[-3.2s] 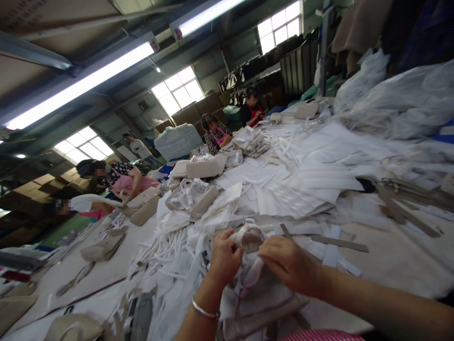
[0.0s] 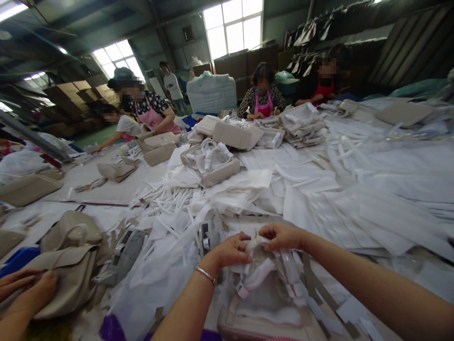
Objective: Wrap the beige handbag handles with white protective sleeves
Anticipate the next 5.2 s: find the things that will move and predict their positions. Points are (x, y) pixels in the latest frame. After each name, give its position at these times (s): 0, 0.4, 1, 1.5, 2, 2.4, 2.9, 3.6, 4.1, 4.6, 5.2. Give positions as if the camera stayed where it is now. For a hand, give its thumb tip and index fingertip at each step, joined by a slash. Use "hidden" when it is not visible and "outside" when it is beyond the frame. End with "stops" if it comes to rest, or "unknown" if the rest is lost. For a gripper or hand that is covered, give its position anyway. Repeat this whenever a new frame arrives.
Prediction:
beige handbag with white-wrapped handles: (268, 301) (268, 301) (269, 295) (269, 291) stops
left hand: (250, 264)/(249, 262) (251, 265)/(253, 260) (256, 247)/(252, 249) (254, 244)/(254, 246) (253, 253)/(247, 249) (252, 253)/(249, 253) (250, 252)/(248, 252) (247, 249)/(248, 251) (231, 251)/(234, 260) unknown
right hand: (268, 252)/(266, 250) (270, 252)/(265, 251) (268, 247)/(266, 248) (256, 241)/(256, 240) (256, 239)/(258, 241) (256, 238)/(257, 239) (256, 238)/(257, 237) (247, 249)/(247, 250) (255, 244)/(246, 240) (255, 236)/(254, 237) (254, 237)/(251, 242)

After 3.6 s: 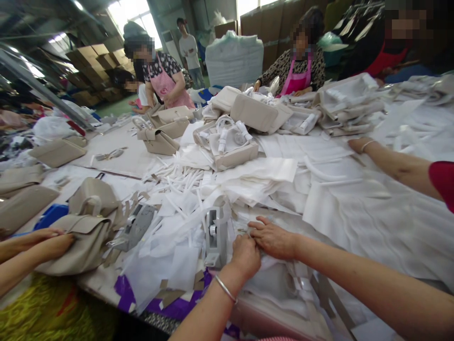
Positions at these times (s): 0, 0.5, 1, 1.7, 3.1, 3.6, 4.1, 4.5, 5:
left hand: (256, 245)/(257, 246) (240, 247)/(241, 255) unknown
right hand: (257, 246)/(256, 246) (267, 242)/(256, 236) (268, 233)/(266, 233) (266, 235)/(263, 239) (267, 248)/(265, 248) (265, 242)/(260, 243) unknown

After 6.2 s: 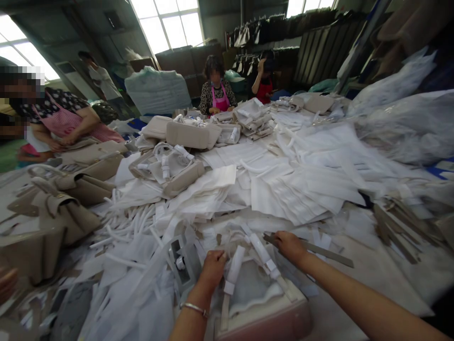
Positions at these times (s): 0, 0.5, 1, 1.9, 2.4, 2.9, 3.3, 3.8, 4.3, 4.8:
beige handbag with white-wrapped handles: (258, 294) (258, 293) (259, 292) (258, 311) (260, 310) (253, 301) stops
beige wrapping strip with white back: (273, 240) (273, 237) (277, 253) (231, 262) (244, 266) (228, 258) (227, 256) (227, 255) (227, 260) (225, 260)
right hand: (277, 239)/(275, 242) (275, 242)/(265, 230) (276, 237)/(277, 238) (227, 262)/(220, 266) (243, 254)/(244, 259) unknown

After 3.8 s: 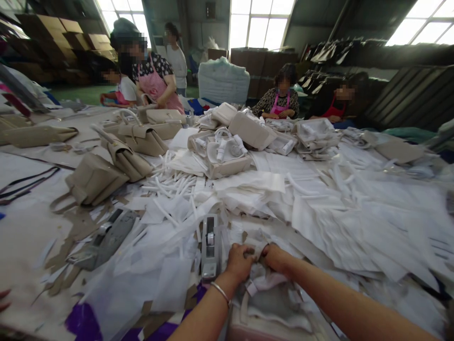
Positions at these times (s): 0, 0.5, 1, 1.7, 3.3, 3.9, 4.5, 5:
beige wrapping strip with white back: (260, 254) (258, 257) (257, 255) (260, 255) (258, 255) (260, 253) (255, 253) (251, 247)
right hand: (263, 265)/(253, 261) (271, 265)/(263, 266) (269, 265)/(255, 262) (266, 264)/(257, 259) (262, 252)/(260, 256) (274, 256)/(258, 255) (251, 251)/(251, 256) (259, 253)/(252, 249)

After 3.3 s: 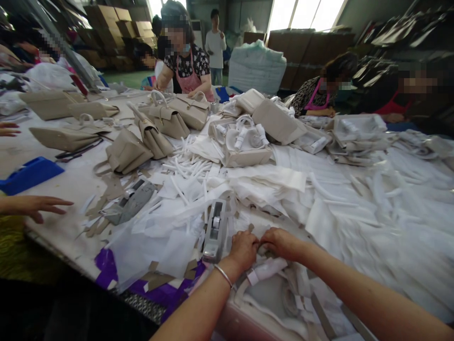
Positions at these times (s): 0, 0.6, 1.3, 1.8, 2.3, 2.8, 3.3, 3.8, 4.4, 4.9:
beige wrapping strip with white back: (261, 247) (263, 246) (257, 245) (255, 238) (256, 244) (262, 252) (262, 254) (257, 248) (257, 244) (258, 243)
left hand: (258, 245)/(259, 247) (264, 254)/(261, 243) (259, 252)/(259, 240) (264, 252)/(263, 244) (263, 252)/(263, 251) (265, 256)/(264, 259) (263, 258)/(266, 259) (261, 250)/(263, 251) stops
right hand: (265, 246)/(263, 249) (277, 252)/(260, 247) (254, 242)/(253, 246) (262, 245)/(255, 239) (272, 254)/(262, 252) (271, 252)/(272, 256) (269, 248)/(267, 249) (269, 250)/(266, 251) (270, 253)/(267, 249) (266, 251)/(270, 257)

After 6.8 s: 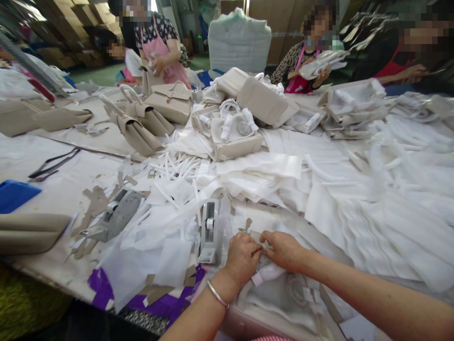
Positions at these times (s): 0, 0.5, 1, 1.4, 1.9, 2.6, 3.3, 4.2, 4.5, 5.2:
beige handbag with white-wrapped handles: (277, 299) (274, 298) (277, 300) (273, 303) (275, 307) (273, 304) (272, 301) (270, 294) (270, 294) (269, 290)
left hand: (261, 251)/(262, 254) (264, 253)/(264, 250) (262, 257)/(260, 252) (201, 253)/(202, 266) (207, 261)/(206, 269) (206, 271)/(208, 277) (254, 247)/(257, 249) (263, 244)/(260, 237) (261, 240)/(260, 240) (266, 242)/(268, 241)
right hand: (267, 248)/(261, 242) (269, 249)/(262, 242) (267, 250)/(268, 254) (268, 250)/(270, 256) (269, 252)/(270, 255) (268, 251)/(269, 254) (269, 250)/(269, 251) (266, 247)/(267, 248) stops

